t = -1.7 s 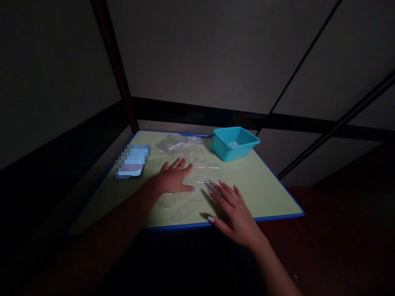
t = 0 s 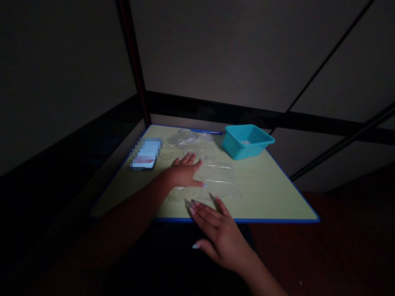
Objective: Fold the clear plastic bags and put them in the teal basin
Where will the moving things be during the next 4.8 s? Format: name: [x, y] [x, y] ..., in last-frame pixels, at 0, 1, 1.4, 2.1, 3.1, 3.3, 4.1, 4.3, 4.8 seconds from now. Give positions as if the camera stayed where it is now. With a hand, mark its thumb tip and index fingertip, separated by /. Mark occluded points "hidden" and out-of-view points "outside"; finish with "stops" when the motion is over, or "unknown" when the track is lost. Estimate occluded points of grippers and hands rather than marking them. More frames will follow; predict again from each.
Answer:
left hand: [205, 187]/[202, 160] [207, 187]/[206, 183] [204, 184]/[201, 184] [202, 181]/[197, 180] [199, 181]/[196, 181] [198, 182]/[195, 182] [197, 185]/[191, 177] [200, 189]/[201, 162] [197, 197]/[202, 159]
right hand: [195, 245]/[188, 212] [217, 190]/[204, 181] [220, 194]/[212, 181] [222, 208]/[214, 193] [205, 223]/[203, 190] [205, 223]/[202, 191] [206, 224]/[203, 190] [206, 224]/[203, 190] [206, 223]/[205, 188]

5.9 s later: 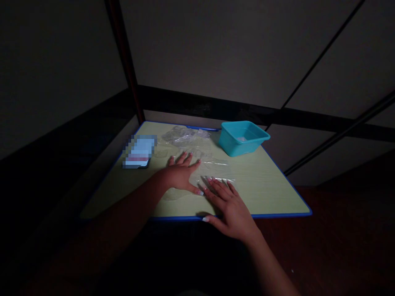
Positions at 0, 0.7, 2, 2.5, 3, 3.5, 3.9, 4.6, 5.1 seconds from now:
left hand: [201, 195]/[201, 161] [205, 194]/[206, 162] [206, 188]/[204, 160] [203, 197]/[204, 163] [186, 197]/[193, 159] [198, 174]/[192, 150] [194, 158]/[190, 153] [191, 151]/[187, 151] [193, 152]/[190, 149]
right hand: [205, 219]/[203, 189] [216, 211]/[216, 186] [205, 216]/[207, 190] [204, 217]/[206, 190] [204, 217]/[206, 190] [213, 205]/[212, 180] [205, 159]/[206, 155] [206, 159]/[210, 156] [208, 156]/[207, 157]

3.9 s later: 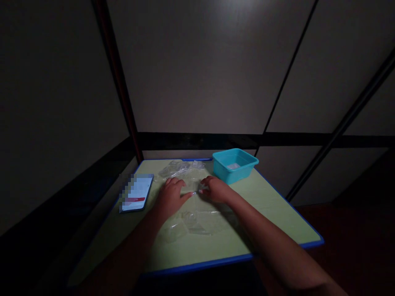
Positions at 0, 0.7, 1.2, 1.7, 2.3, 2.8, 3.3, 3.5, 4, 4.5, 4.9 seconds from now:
left hand: [192, 193]/[188, 188] [188, 185]/[184, 185] [191, 187]/[188, 183] [192, 197]/[191, 179] [194, 203]/[195, 178] [193, 203]/[196, 197] [195, 198]/[196, 200] [195, 197]/[197, 199] [197, 194]/[198, 196] [196, 194]/[199, 195] [198, 199]/[202, 188]
right hand: [203, 192]/[204, 187] [205, 191]/[209, 187] [205, 188]/[205, 189] [206, 194]/[201, 190] [205, 200]/[200, 195] [208, 199]/[203, 200] [215, 196]/[211, 193] [210, 199]/[209, 193] [207, 197]/[208, 191] [210, 191]/[207, 192] [205, 197]/[204, 189]

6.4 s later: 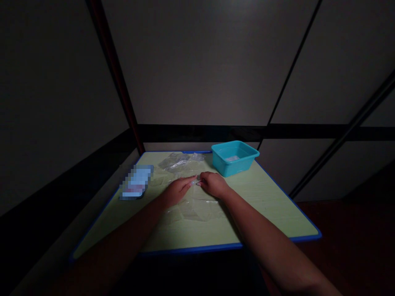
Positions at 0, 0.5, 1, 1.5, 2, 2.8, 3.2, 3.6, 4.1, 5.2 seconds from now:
left hand: [192, 184]/[198, 177] [193, 184]/[200, 180] [193, 186]/[201, 180] [194, 188]/[202, 179] [198, 198]/[205, 185] [197, 198]/[203, 190] [196, 195]/[203, 189] [192, 194]/[201, 190] [193, 197]/[200, 192] [192, 195]/[196, 184]
right hand: [200, 184]/[201, 182] [200, 184]/[204, 181] [206, 183]/[209, 181] [214, 180]/[212, 182] [217, 178]/[216, 180] [220, 180]/[219, 180] [218, 173]/[220, 174] [212, 179]/[213, 178] [210, 182]/[214, 184] [204, 184]/[201, 171]

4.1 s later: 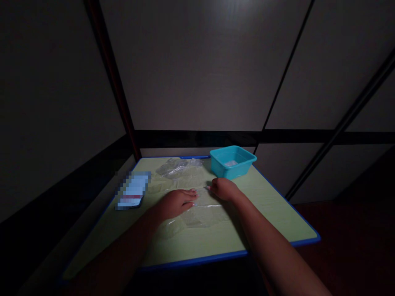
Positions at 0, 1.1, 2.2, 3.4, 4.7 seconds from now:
left hand: [193, 204]/[200, 199] [192, 203]/[196, 191] [190, 203]/[194, 190] unknown
right hand: [210, 188]/[214, 191] [204, 190]/[201, 178] [204, 194]/[203, 181] [199, 202]/[207, 187] [200, 204]/[214, 186]

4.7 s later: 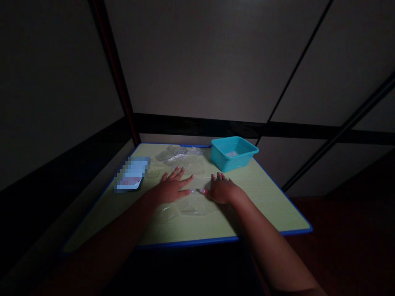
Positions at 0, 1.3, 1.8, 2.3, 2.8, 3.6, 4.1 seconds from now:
right hand: [198, 191]/[213, 174] [200, 196]/[199, 178] [198, 183]/[194, 175] [281, 150]/[277, 162] [246, 149]/[252, 160] [244, 151]/[238, 160] [237, 151]/[231, 162]

